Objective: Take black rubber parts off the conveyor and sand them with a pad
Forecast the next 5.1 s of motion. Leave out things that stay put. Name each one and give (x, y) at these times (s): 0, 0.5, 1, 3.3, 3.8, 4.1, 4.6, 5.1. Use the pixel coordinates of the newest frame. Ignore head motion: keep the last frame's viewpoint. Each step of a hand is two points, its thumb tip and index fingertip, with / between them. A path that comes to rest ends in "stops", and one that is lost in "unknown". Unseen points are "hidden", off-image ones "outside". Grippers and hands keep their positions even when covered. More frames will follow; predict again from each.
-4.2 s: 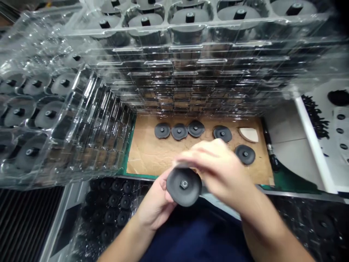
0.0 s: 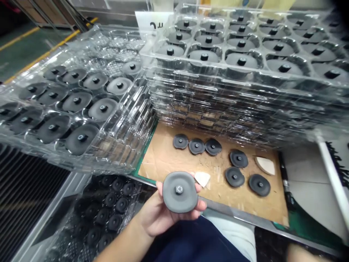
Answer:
black rubber disc: (180, 191) (189, 191) (188, 209) hidden hidden hidden (111, 63) (111, 63)
black rubber disc: hidden hidden hidden (336, 167) (318, 134) (300, 154) (247, 210) (173, 170)
left hand: (160, 181)/(192, 179) (192, 215)/(158, 167) (198, 248)/(190, 183) unknown

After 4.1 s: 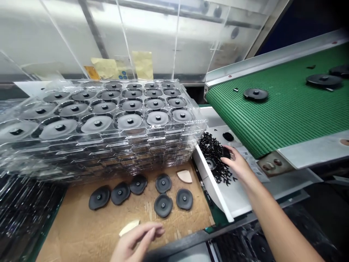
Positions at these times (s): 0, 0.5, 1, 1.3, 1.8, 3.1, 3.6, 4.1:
cream triangular sanding pad: (130, 228) (130, 228) (130, 237) (119, 238) outside outside (117, 252) (117, 231)
black rubber disc: (194, 165) outside outside outside outside outside (85, 260) outside
right hand: (218, 154)/(220, 145) outside/(133, 234) (127, 250)/(129, 235) (117, 243)/(115, 230) outside outside/(100, 261) outside/(105, 256) (109, 251)/(100, 238)

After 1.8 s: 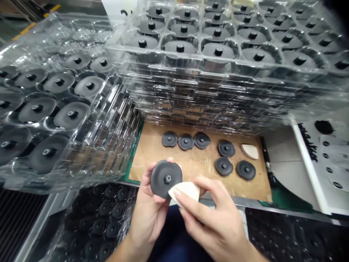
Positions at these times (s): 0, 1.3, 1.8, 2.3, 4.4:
cream triangular sanding pad: (184, 193) (236, 188) (232, 178) (224, 163) (216, 187)
black rubber disc: (166, 179) (208, 181) (209, 172) (194, 174) hidden
left hand: (165, 191)/(157, 164) (212, 184)/(201, 160) (216, 183)/(198, 157) (204, 186)/(183, 160) unknown
right hand: (190, 189)/(178, 181) (235, 189)/(223, 179) (234, 189)/(224, 177) (221, 174)/(212, 162) (229, 180)/(210, 185)

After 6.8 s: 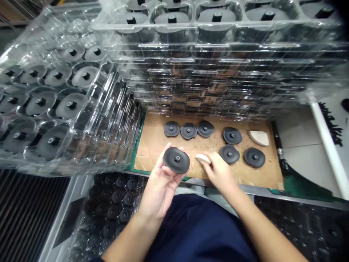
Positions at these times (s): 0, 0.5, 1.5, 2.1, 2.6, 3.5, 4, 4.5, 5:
cream triangular sanding pad: (203, 158) (181, 150) (209, 178) (213, 157) (207, 189) (230, 164) (216, 191) (233, 159) (217, 181)
black rubber disc: (177, 160) (186, 168) (194, 163) (184, 159) (184, 165) (192, 161) (202, 175) (201, 179) (199, 178)
left hand: (171, 164)/(171, 145) (189, 172)/(185, 155) (198, 169)/(185, 143) (183, 162)/(179, 142) (190, 168)/(183, 146) (187, 160)/(187, 144) (207, 181)/(202, 156) (198, 185)/(199, 157) (204, 188)/(196, 156)
right hand: (203, 159)/(199, 154) (190, 167)/(178, 159) (213, 180)/(201, 169) (208, 163)/(200, 155) (209, 179)/(198, 177) (225, 170)/(214, 158) (219, 191)/(203, 186) (233, 157)/(225, 148) (213, 174)/(198, 165)

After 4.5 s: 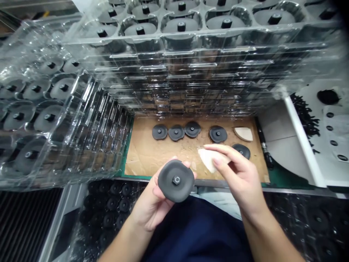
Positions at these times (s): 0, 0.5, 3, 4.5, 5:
cream triangular sanding pad: (210, 159) (191, 181) (152, 178) (180, 163) (181, 158)
black rubber disc: (176, 181) (175, 180) (175, 191) (177, 182) (175, 178)
left hand: (171, 187)/(177, 160) (177, 190)/(175, 159) (170, 178)/(179, 166) (172, 184)/(187, 165) (161, 184)/(179, 160)
right hand: (210, 156)/(203, 148) (187, 175)/(174, 168) (184, 171)/(159, 176) (186, 165)/(168, 169) (192, 165)/(184, 162)

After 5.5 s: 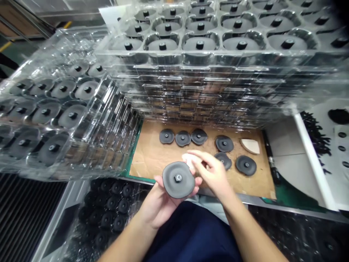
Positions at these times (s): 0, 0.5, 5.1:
cream triangular sanding pad: (189, 162) hidden (166, 157)
left hand: (161, 174)/(186, 165) (189, 199)/(162, 152) (131, 154)/(154, 144)
right hand: (193, 160)/(188, 155) (201, 173)/(194, 165) (161, 43)/(161, 56)

